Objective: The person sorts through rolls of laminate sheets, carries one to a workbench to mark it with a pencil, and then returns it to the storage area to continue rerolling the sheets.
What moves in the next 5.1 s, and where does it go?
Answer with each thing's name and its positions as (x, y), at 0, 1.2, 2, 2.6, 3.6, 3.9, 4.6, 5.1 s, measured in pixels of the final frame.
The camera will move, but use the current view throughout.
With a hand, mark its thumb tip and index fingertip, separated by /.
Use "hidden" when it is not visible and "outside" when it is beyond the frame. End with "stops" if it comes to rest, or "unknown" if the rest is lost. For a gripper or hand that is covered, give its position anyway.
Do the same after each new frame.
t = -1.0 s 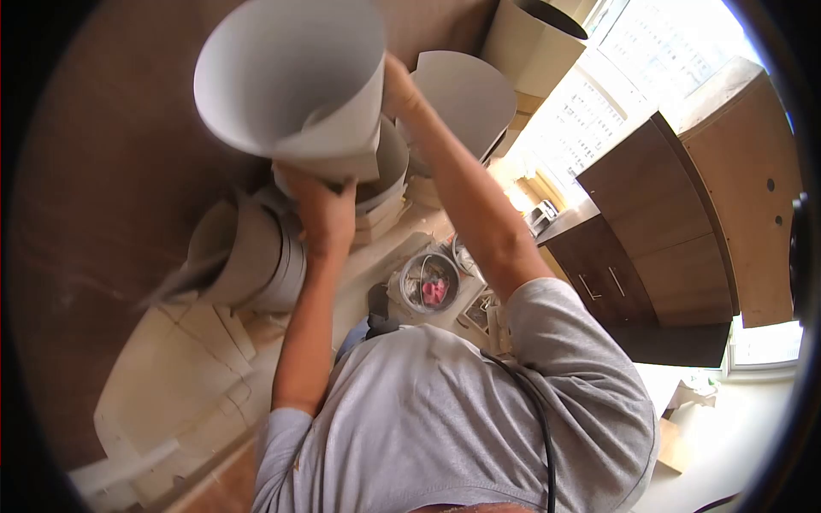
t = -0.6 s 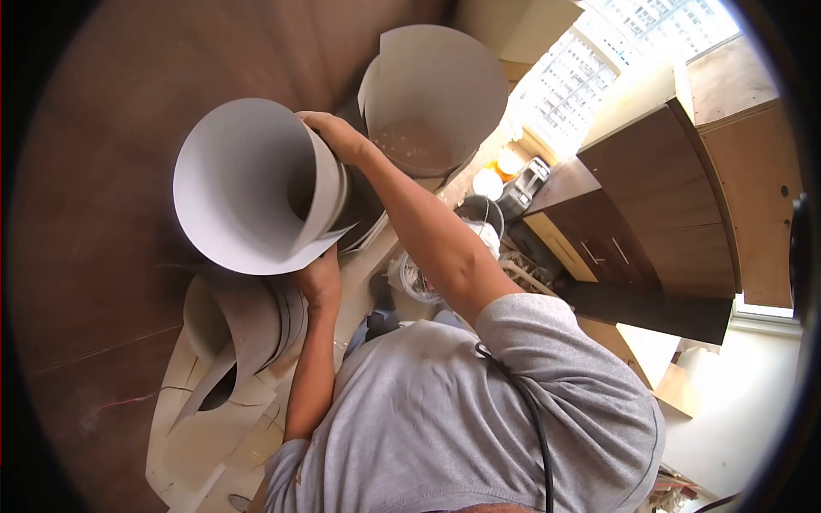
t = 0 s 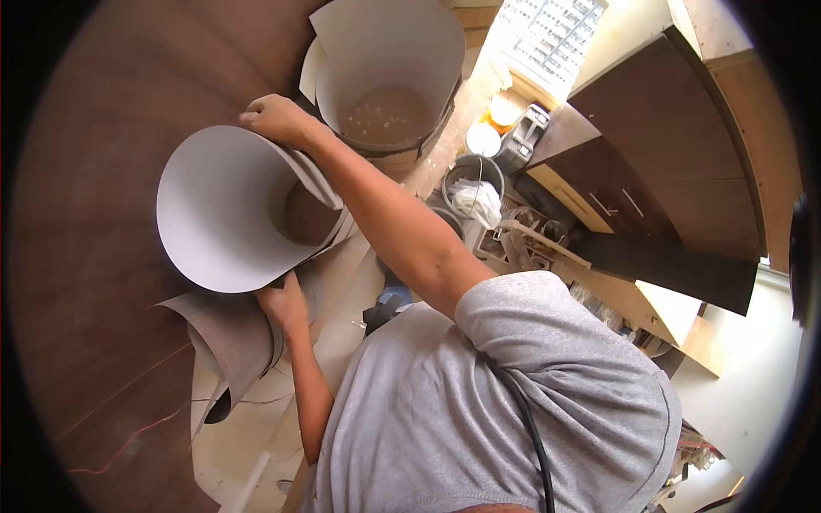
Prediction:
white laminate roll: (246, 209) (276, 188) stops
beige laminate roll with dark interior: outside outside outside outside outside outside (548, 6) (548, 20)
left hand: (287, 263)/(253, 259) (282, 268)/(284, 283) (319, 276)/(311, 276) (318, 286)/(314, 286) (355, 282)/(351, 282) (362, 274)/(359, 271) outside outside
right hand: (246, 115)/(248, 123) (289, 132)/(293, 128) (386, 157)/(387, 154) (469, 46)/(484, 38) outside outside (537, 59)/(543, 44) (571, 70)/(581, 58)

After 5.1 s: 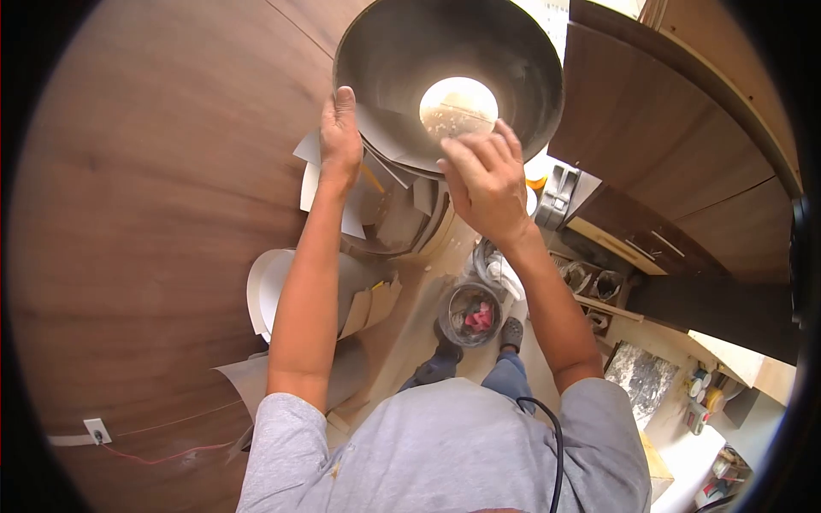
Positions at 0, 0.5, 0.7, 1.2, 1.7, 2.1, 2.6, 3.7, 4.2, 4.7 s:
beige laminate roll with dark interior: (450, 90) (459, 112) (452, 110) (439, 106) (414, 99) (418, 89) (428, 94) (444, 92) (432, 97) (411, 92)
left hand: (345, 84)/(346, 86) (342, 95)/(354, 93) (347, 93)/(356, 90) (341, 89)/(349, 84) (335, 82)/(341, 78) (334, 81)/(342, 77) (332, 81)/(343, 77) (324, 82)/(356, 91) (325, 83)/(351, 84) (330, 78)/(352, 87)
right hand: (442, 164)/(445, 145) (555, 144)/(574, 131) (545, 133)/(559, 117) (445, 147)/(449, 142) (409, 143)/(424, 139) (416, 91)/(432, 92) (399, 97)/(393, 82) (346, 118)/(359, 100) (351, 108)/(357, 87) (367, 94)/(375, 63)

